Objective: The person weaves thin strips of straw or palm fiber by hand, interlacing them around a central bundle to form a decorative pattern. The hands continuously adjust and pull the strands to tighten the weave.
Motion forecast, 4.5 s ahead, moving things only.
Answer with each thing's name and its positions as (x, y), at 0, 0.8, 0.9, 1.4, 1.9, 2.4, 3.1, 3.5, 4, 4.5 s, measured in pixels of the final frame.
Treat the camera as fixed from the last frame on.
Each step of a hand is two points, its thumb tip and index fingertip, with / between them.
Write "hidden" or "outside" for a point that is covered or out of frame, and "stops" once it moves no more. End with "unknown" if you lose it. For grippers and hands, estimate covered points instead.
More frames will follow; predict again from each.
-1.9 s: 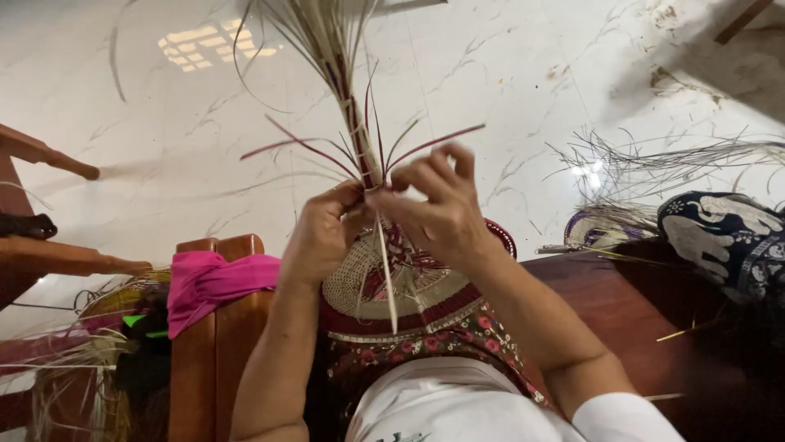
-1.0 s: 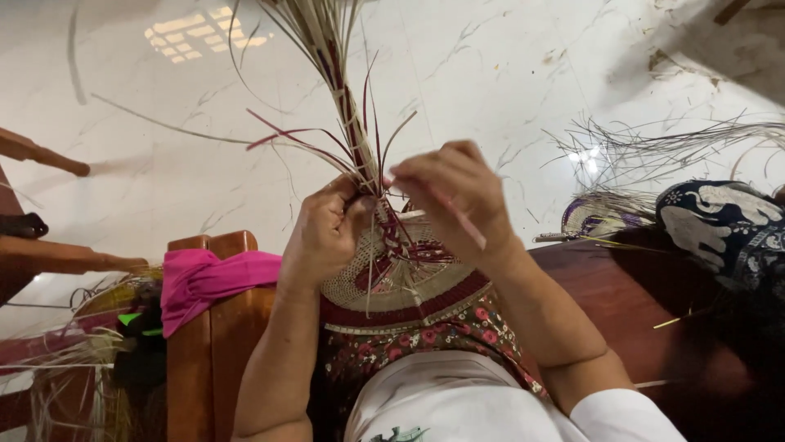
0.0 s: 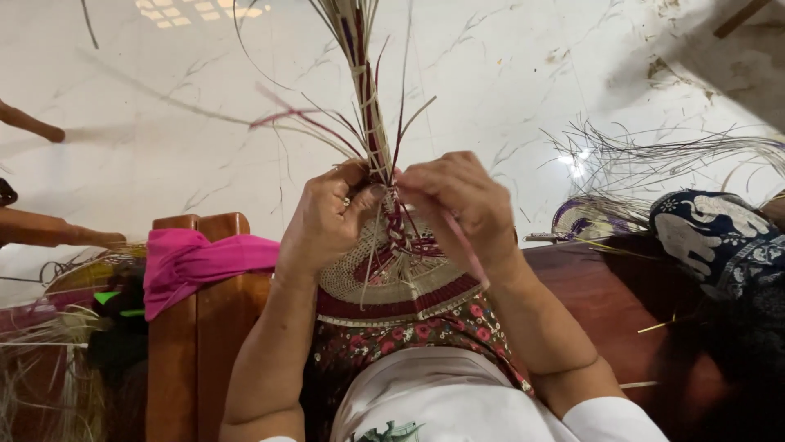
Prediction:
left hand: (371, 198)/(364, 218) (374, 184)/(395, 185) (379, 187)/(389, 201) (385, 190)/(376, 215) (377, 181)/(384, 193) (380, 187)/(386, 198) (371, 198)/(387, 191) (381, 193)/(384, 189) (385, 186)/(371, 207) (373, 188)/(380, 194)
right hand: (408, 194)/(393, 180) (400, 213)/(402, 199) (406, 205)/(406, 206) (405, 181)/(404, 179) (388, 209)/(383, 207) (416, 252)/(403, 247) (395, 198)/(390, 176) (384, 205)/(379, 198) (384, 168)/(384, 165) (376, 254)/(369, 252)

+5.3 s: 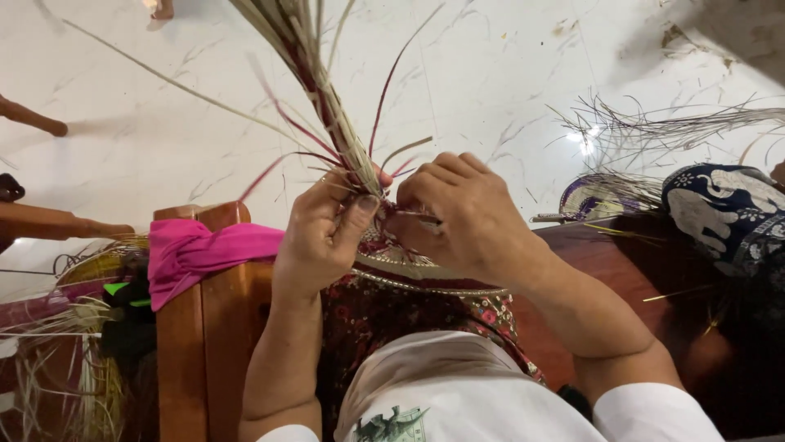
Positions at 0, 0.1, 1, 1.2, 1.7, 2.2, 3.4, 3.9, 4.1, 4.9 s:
maroon and tan woven straw fan with bundled handle: (380, 205) (382, 206) (380, 213) (374, 211) (373, 219) (375, 212) (366, 207) (363, 212) (360, 217) (355, 210)
left hand: (368, 199)/(389, 186) (365, 199)/(385, 186) (367, 204)/(373, 189) (355, 205)/(355, 218) (353, 213)/(369, 192) (376, 203)/(364, 215) (357, 202)/(374, 193) (350, 204)/(363, 187) (353, 214)/(356, 192) (335, 213)/(349, 185)
right hand: (391, 218)/(400, 205) (384, 224)/(398, 207) (384, 241)/(396, 237) (393, 225)/(386, 192) (400, 206)/(396, 204) (391, 185)/(401, 166) (369, 253)/(361, 256) (365, 249)/(359, 253) (386, 230)/(366, 228) (388, 199)/(372, 156)

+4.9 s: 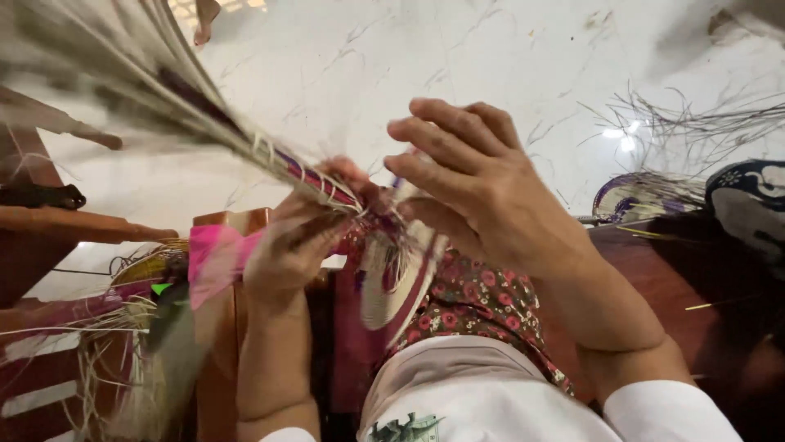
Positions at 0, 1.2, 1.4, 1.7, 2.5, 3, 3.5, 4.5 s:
maroon and tan woven straw fan with bundled handle: (370, 217) (374, 202) (376, 205) (377, 207) (374, 204) (382, 203) (384, 203) (383, 197)
left hand: (352, 220)/(364, 193) (368, 209)/(373, 191) (360, 193)/(378, 180) (373, 198)/(373, 207) (364, 204)/(360, 224) (368, 210)/(372, 224) (371, 203)/(369, 226) (382, 201)/(385, 198)
right hand: (401, 206)/(386, 166) (346, 209)/(354, 202) (366, 254)/(365, 261) (394, 223)/(384, 215) (370, 204)/(373, 182) (391, 190)/(391, 172) (382, 165)/(381, 157) (407, 191)/(375, 186)

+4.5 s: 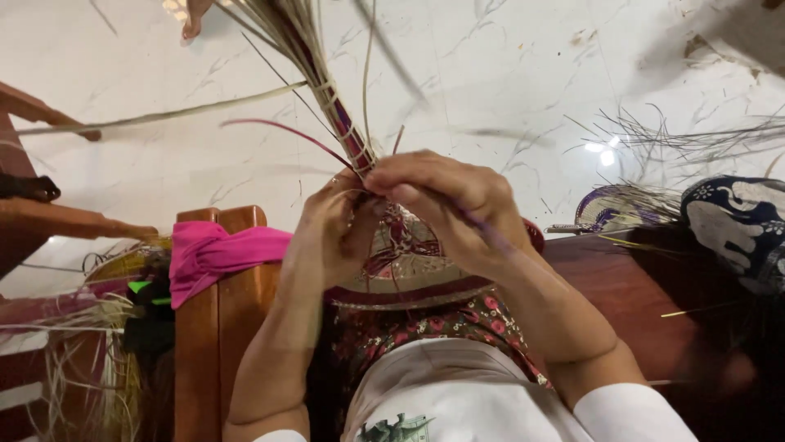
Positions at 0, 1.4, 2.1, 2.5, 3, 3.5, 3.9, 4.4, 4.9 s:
maroon and tan woven straw fan with bundled handle: (378, 196) (378, 208) (359, 195) (357, 198) (361, 206) (360, 213) (357, 221) (352, 211) (360, 200)
left hand: (376, 202)/(379, 199) (374, 204)/(384, 174) (339, 200)/(361, 203) (357, 203)/(360, 205) (345, 221)/(358, 225) (353, 216)/(365, 208) (359, 222)/(366, 210) (359, 213)/(345, 200) (349, 195)/(368, 176)
right hand: (404, 190)/(373, 184) (386, 235)/(412, 228) (381, 188)/(368, 167) (370, 162)/(371, 161) (372, 182)/(359, 175) (364, 262)/(350, 265) (357, 236)/(367, 224) (348, 230)/(327, 231) (385, 194)/(382, 181)

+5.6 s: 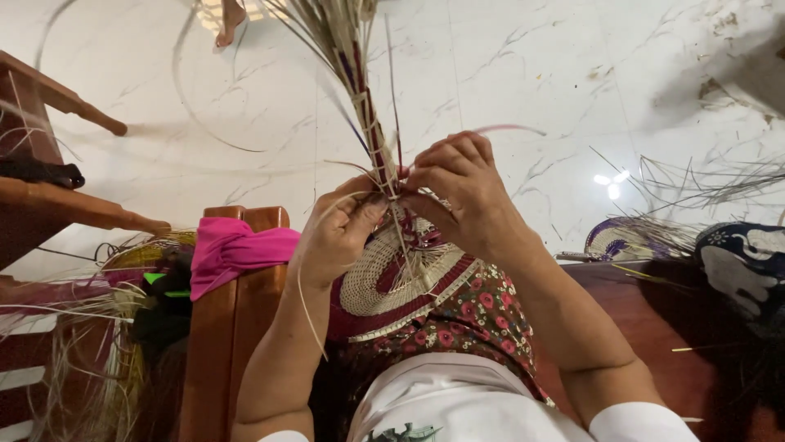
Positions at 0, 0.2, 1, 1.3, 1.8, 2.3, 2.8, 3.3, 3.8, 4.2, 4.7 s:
maroon and tan woven straw fan with bundled handle: (395, 204) (396, 205) (396, 204) (393, 204) (398, 205) (399, 203) (395, 199) (406, 197) (394, 199) (382, 193) (397, 202)
left hand: (381, 211)/(391, 213) (386, 199)/(404, 195) (400, 204)/(399, 190) (396, 201)/(401, 197) (397, 200)/(396, 206) (399, 208)/(397, 210) (386, 185)/(402, 183) (410, 191)/(418, 175) (398, 194)/(403, 192) (392, 182)/(387, 196) (396, 205)/(411, 205)
right hand: (401, 200)/(405, 186) (402, 213)/(404, 204) (391, 199)/(388, 180) (391, 224)/(388, 228) (399, 218)/(391, 215) (386, 183)/(392, 152) (404, 215)/(409, 201) (434, 190)/(416, 199) (409, 194)/(407, 191) (426, 181)/(423, 189) (489, 57)/(493, 67)

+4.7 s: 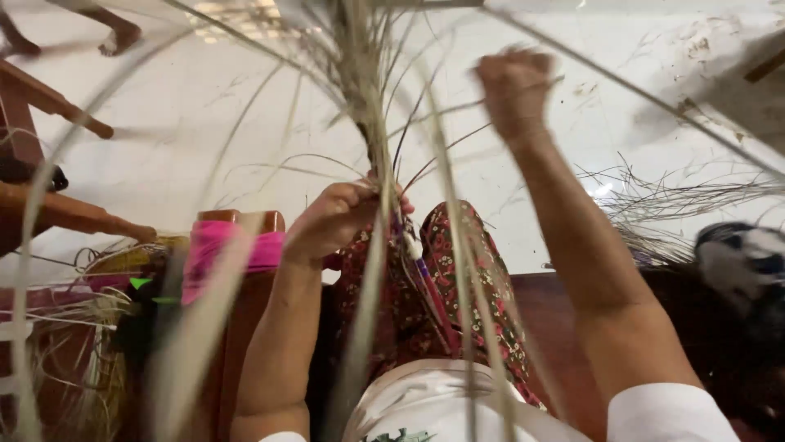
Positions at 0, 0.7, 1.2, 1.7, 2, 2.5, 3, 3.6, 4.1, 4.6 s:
maroon and tan woven straw fan with bundled handle: (392, 206) (408, 215) (309, 273) (276, 288) (366, 219) (392, 215) (385, 206) (383, 208) (392, 210) (402, 211)
left hand: (392, 210)/(406, 209) (402, 207)/(389, 219) (304, 285)/(299, 276) (270, 304)/(265, 298) (352, 214)/(367, 195) (391, 228)/(398, 202) (380, 212)/(392, 205) (378, 207)/(389, 189) (384, 213)/(404, 194) (408, 233)/(400, 227)
right hand: (480, 69)/(484, 78) (395, 271)/(401, 279) (306, 300)/(332, 290) (285, 286)/(278, 283) (390, 218)/(380, 171) (396, 157)/(393, 164) (382, 213)/(387, 190) (375, 242)/(377, 241) (397, 224)/(408, 217) (420, 225)/(400, 218)

